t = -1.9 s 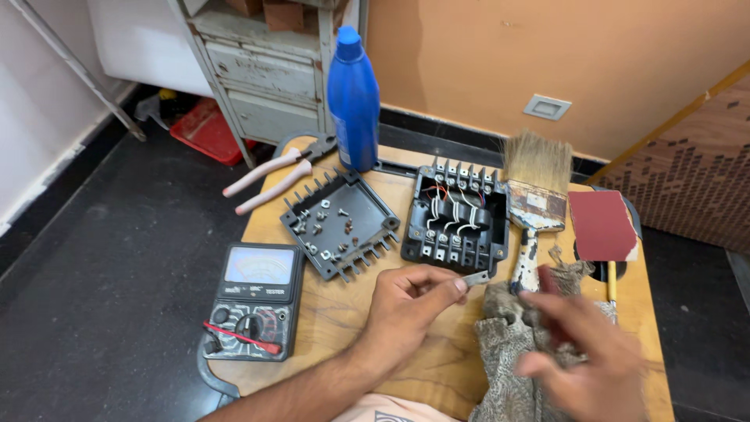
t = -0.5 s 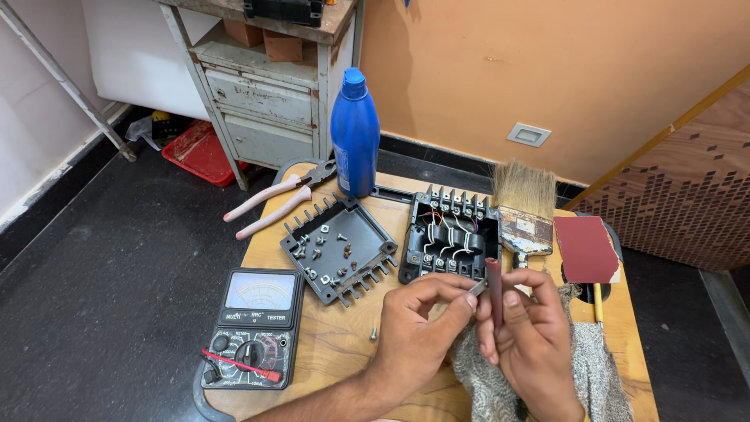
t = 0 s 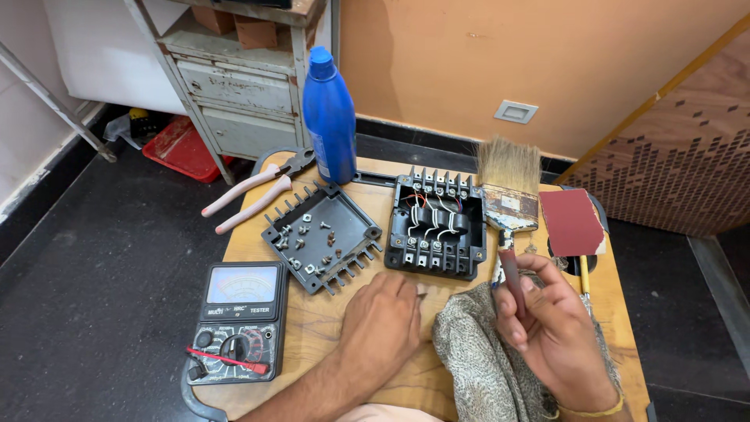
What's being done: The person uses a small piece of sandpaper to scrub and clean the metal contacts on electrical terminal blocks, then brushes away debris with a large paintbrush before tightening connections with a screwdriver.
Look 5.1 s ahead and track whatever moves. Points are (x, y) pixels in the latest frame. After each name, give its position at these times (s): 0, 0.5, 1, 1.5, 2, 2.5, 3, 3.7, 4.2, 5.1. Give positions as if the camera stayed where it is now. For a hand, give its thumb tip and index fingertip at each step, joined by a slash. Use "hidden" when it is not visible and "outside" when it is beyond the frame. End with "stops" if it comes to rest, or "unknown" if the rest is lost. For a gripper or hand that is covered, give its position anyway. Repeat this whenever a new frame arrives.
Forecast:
small flat metal contact strip: (420, 290) hidden hidden hidden (411, 307) stops
small rolled red sandpaper: (512, 280) (509, 292) (466, 276) (456, 264) (442, 247) (443, 250) (437, 248) (459, 267) (456, 267) (487, 311)
large worn paintbrush: (510, 206) (510, 206) (510, 206) (519, 198) (579, 224) (627, 192) (641, 256) (515, 198) stops
grey patterned rag: (492, 358) (492, 358) (492, 358) (492, 358) (492, 358) (492, 358) (492, 358) (492, 358) (492, 358) (524, 352)
left hand: (416, 304)/(411, 297) (475, 305)/(476, 290) (461, 287)/(474, 284) (451, 272)/(463, 270) (442, 255)/(446, 249) (440, 262)/(446, 258) (438, 256)/(447, 252) (457, 277)/(464, 273) (453, 276)/(461, 274) (482, 328)/(489, 328)
right hand: (529, 282)/(510, 262) (529, 292)/(519, 288) (534, 258)/(523, 246) (542, 253)/(526, 229) (693, 252)/(689, 225) (706, 249)/(688, 235) (682, 266)/(697, 249) (512, 246)/(497, 227) (494, 329)/(495, 298) (505, 293)/(503, 288)

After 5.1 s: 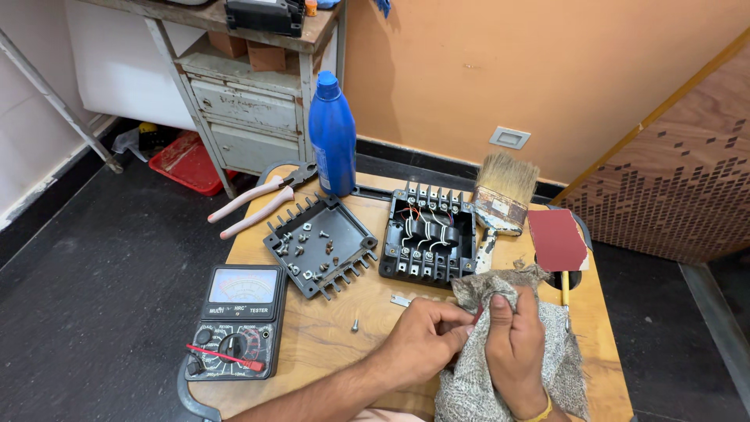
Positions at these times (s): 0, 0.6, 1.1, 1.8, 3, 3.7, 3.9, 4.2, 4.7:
small flat metal contact strip: (401, 300) (401, 300) (401, 300) hidden (459, 322) (458, 301) (452, 289) (453, 279) (454, 274)
small rolled red sandpaper: (477, 315) (477, 325) (491, 330) (477, 298) (519, 325) (514, 295) (508, 295) (496, 275) (488, 274)
grey patterned rag: (504, 340) (497, 332) (495, 335) (471, 355) (474, 349) stops
left hand: (473, 331)/(479, 331) (482, 325)/(487, 329) (483, 345)/(480, 343) (458, 315)/(456, 306) (434, 345)/(447, 322) (448, 313)/(453, 306) (440, 293)/(449, 298) (438, 282)/(450, 285) (441, 280)/(447, 282)
right hand: (495, 298)/(493, 294) (494, 305)/(486, 279) (505, 301)/(500, 303) (472, 304)/(463, 285) (482, 337)/(476, 311) (500, 318)/(524, 288) (490, 308)/(512, 289) (496, 284)/(500, 269) (498, 290)/(499, 280)

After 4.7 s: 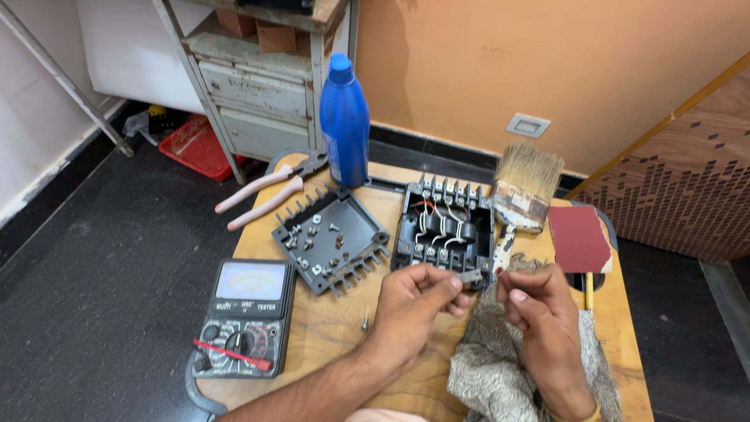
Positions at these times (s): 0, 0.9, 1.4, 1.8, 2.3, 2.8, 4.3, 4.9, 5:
small rolled red sandpaper: (503, 277) (486, 289) (479, 283) (474, 274) (469, 288) (478, 280) (476, 286) (477, 295) (479, 289)
left hand: (454, 282)/(460, 284) (466, 288)/(474, 287) (462, 293)/(470, 289) (456, 289)/(461, 292) (453, 285)/(459, 287) (460, 294)/(468, 289) (456, 286)/(465, 281) (459, 295)/(465, 295) (460, 294)/(464, 301)
right hand: (513, 293)/(515, 283) (483, 310)/(497, 282) (476, 295)/(484, 279) (474, 294)/(479, 279) (469, 305)/(476, 292) (470, 297)/(478, 286) (478, 306)/(482, 297) stops

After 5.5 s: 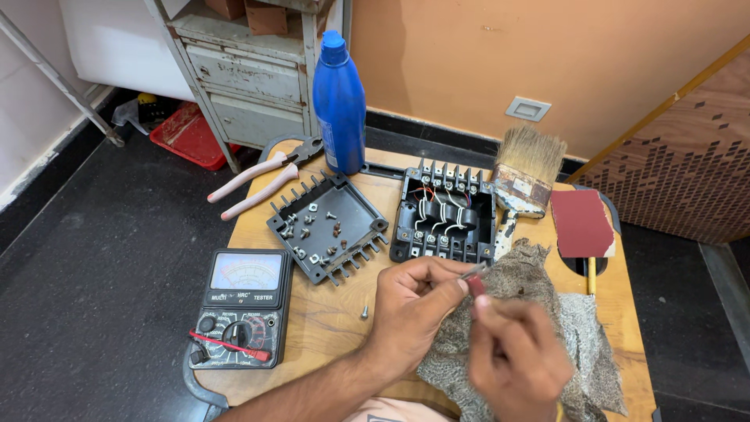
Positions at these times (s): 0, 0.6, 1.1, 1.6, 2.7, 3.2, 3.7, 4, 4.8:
small flat metal contact strip: (473, 271) (470, 272) (475, 279) (480, 274) (475, 291) (481, 287) (486, 287) (477, 291) (476, 289)
small rolled red sandpaper: (477, 288) (487, 275) (489, 283) (483, 288) (486, 289) (496, 277) (499, 274) (485, 281) (485, 283)
left hand: (461, 285)/(465, 292) (459, 281)/(464, 283) (468, 287)/(472, 291) (467, 289)/(472, 293) (471, 296)/(477, 301) (471, 295)/(477, 297) (473, 301)/(479, 303) (471, 300)/(476, 305) (469, 296)/(476, 293)

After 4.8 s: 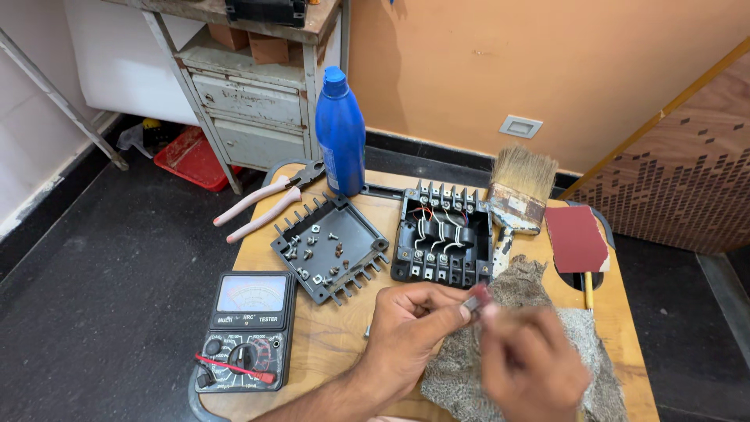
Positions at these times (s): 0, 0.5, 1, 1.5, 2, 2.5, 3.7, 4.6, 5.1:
small flat metal contact strip: (472, 302) (475, 301) (485, 310) (482, 294) (476, 282) (467, 281) (480, 312) (471, 306) (477, 304)
small rolled red sandpaper: (482, 297) (487, 289) (508, 289) (501, 291) (490, 292) (517, 290) (487, 280) (476, 283) (483, 281)
left hand: (466, 310)/(473, 307) (461, 315)/(465, 318) (465, 312)/(464, 320) (467, 297)/(476, 293) (470, 304)/(480, 283) (459, 285)/(477, 282) (474, 306)/(475, 301) (469, 303)/(476, 300) (473, 301)/(480, 297)
right hand: (489, 313)/(491, 308) (481, 325)/(483, 315) (516, 304)/(525, 305) (508, 311)/(517, 300) (487, 312)/(496, 305) (530, 305)/(528, 292) (490, 296)/(494, 287) (485, 305)/(485, 294) (488, 300)/(488, 287)

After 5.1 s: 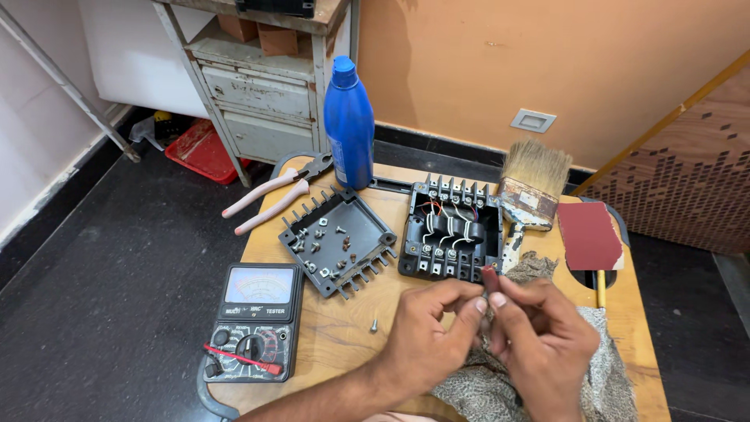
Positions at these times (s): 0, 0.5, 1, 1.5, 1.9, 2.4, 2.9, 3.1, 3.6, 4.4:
small flat metal contact strip: (486, 307) (491, 301) (490, 312) (492, 305) (492, 305) (493, 306) hidden hidden hidden (501, 322)
small rolled red sandpaper: (492, 284) (504, 289) (501, 304) (502, 289) (491, 301) (504, 292) (512, 289) (504, 300) (506, 315) (513, 294)
left hand: (482, 303)/(489, 300) (487, 308)/(497, 301) (488, 312)/(498, 310) (487, 311)/(495, 311) (479, 305)/(488, 303) (487, 313)/(494, 310) (501, 323)/(506, 325) (496, 318)/(500, 320) (503, 340)/(507, 302) (496, 331)/(507, 313)
right hand: (498, 303)/(498, 290) (511, 308)/(517, 307) (505, 316)/(513, 318) (509, 309)/(511, 305) (500, 311)/(504, 307) (511, 309)/(514, 307) (516, 308)/(520, 302) (512, 313)/(515, 305) (519, 326)/(518, 317) (520, 314)/(521, 312)

